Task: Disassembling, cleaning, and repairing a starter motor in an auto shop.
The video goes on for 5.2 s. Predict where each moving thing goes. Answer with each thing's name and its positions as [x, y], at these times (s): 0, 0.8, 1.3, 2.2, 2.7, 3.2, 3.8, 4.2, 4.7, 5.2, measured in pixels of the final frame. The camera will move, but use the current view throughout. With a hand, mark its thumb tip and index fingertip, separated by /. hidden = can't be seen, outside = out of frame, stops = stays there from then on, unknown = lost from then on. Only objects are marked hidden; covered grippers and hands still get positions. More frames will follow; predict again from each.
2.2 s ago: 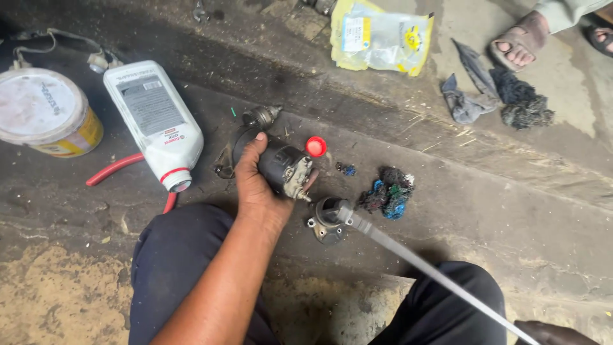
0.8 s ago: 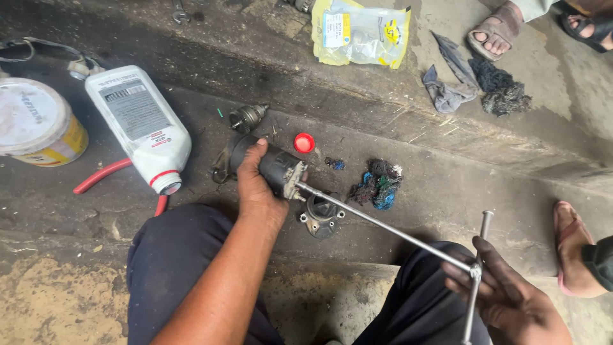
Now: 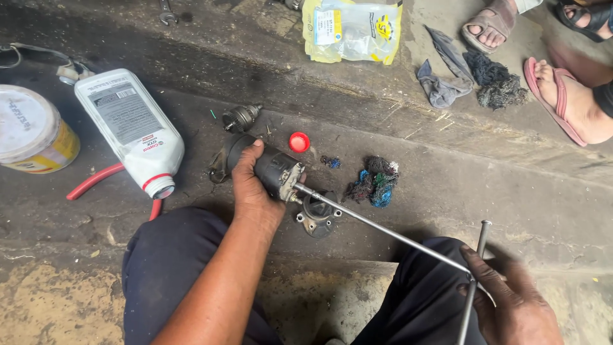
steel T-handle socket wrench: [391, 233] [389, 239] [389, 235] [389, 239] [393, 238] [391, 238] [392, 231] [390, 243] [393, 246] [385, 263]
left hand: [259, 141]/[268, 145] [264, 142]/[272, 147] [263, 144]/[271, 149] [264, 144]/[274, 149] [266, 148]/[275, 152] [265, 146]/[274, 150] [264, 144]/[274, 148] [269, 146]/[277, 150] [272, 147]/[278, 150] [270, 153]/[279, 146]
right hand: [461, 293]/[467, 254] [468, 285]/[469, 267] [457, 294]/[459, 265] [474, 286]/[473, 259] [467, 298]/[471, 268] [475, 294]/[478, 263] [480, 294]/[477, 268] [479, 294]/[481, 269] [468, 299]/[469, 278] [476, 304]/[459, 302]

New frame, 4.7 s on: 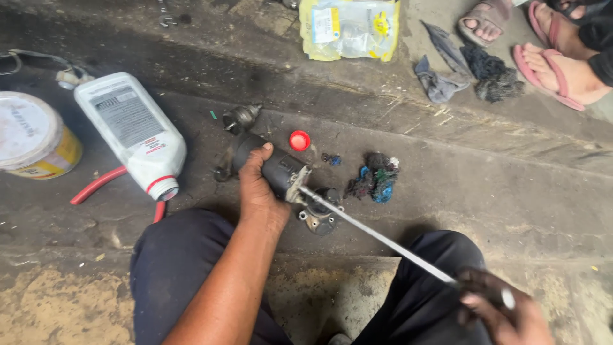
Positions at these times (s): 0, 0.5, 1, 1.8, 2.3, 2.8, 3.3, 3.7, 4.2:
black cylindrical starter motor: [270, 166] [270, 167] [263, 166] [263, 138] [261, 156] [268, 167] [266, 162] [262, 164] [261, 164]
steel T-handle socket wrench: [391, 243] [384, 261] [388, 233] [376, 235] [384, 254] [385, 241] [387, 225] [387, 219] [356, 231]
left hand: [267, 147]/[274, 150] [265, 153]/[275, 146] [249, 139]/[264, 142] [261, 134]/[272, 118] [258, 135]/[265, 138] [267, 141]/[270, 147] [266, 138]/[266, 141] [264, 137]/[255, 138] [274, 145]/[266, 142]
right hand: [467, 296]/[468, 274] [475, 300]/[459, 299] [464, 297]/[473, 258] [430, 283]/[427, 267] [432, 304]/[428, 292] [441, 290]/[445, 270] [463, 252]/[459, 237] [480, 295]/[492, 239] [449, 276]/[430, 286]

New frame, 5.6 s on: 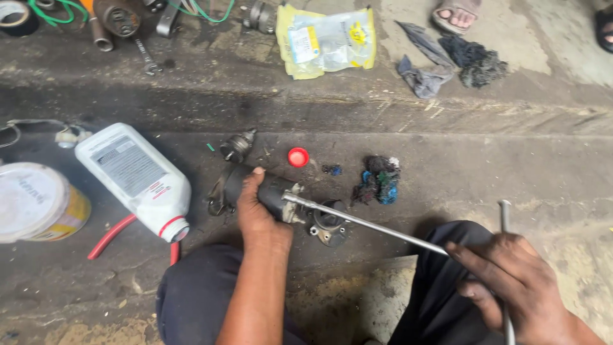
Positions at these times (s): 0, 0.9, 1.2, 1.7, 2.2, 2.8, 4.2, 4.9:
black cylindrical starter motor: [262, 191] [265, 195] [261, 194] [255, 192] [253, 186] [264, 188] hidden [344, 222]
steel T-handle socket wrench: [395, 234] [388, 271] outside [327, 305] [315, 275] [361, 279] [408, 186] [408, 186]
left hand: [258, 169]/[258, 170] [266, 170]/[266, 173] [263, 168]/[268, 171] [256, 169]/[259, 168] [258, 172]/[254, 163] [276, 183]/[278, 169] unknown
right hand: [465, 285]/[462, 249] [473, 292]/[458, 271] [473, 285]/[460, 271] [459, 284]/[455, 251] [455, 295]/[462, 271] [457, 293]/[456, 282] [365, 229]/[364, 216] [361, 215]/[366, 209]

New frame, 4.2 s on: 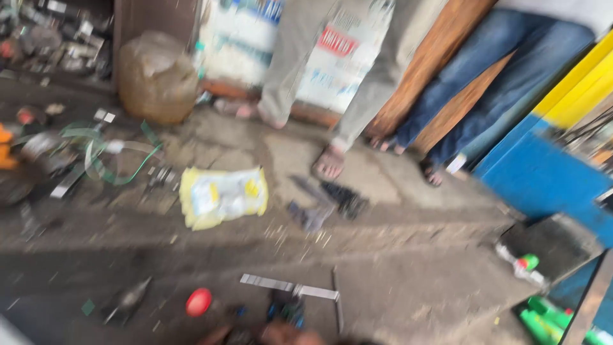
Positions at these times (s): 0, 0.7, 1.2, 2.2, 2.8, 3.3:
black cylindrical starter motor: hidden [245, 332] [250, 335] [185, 327] [190, 320] [190, 320]
round metal starter housing: outside outside outside outside [233, 324] [256, 315]
blue and black thread rag clump: [285, 307] [285, 307] [285, 307] [287, 254] [293, 244] [319, 238]
right hand: [284, 339]/[280, 324] [264, 320]/[269, 314] [266, 323]/[270, 315] [284, 260]/[289, 240] [286, 238]/[287, 232] [309, 229]/[306, 225]

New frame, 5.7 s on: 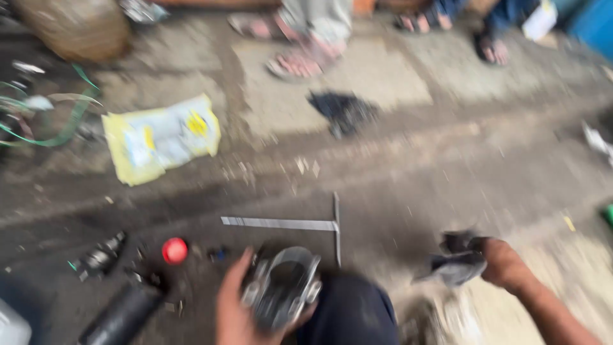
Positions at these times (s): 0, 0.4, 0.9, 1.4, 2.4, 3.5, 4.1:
round metal starter housing: [283, 287] outside outside outside outside outside outside
grey cloth rag: [457, 262] outside outside outside outside outside outside
left hand: [253, 268]/[295, 274] [446, 303]/[468, 326] [462, 320]/[467, 344] [467, 330]/outside [468, 331]/outside [478, 344]/outside [466, 327]/[470, 334]
right hand: [475, 255]/[467, 250] outside outside outside outside outside outside

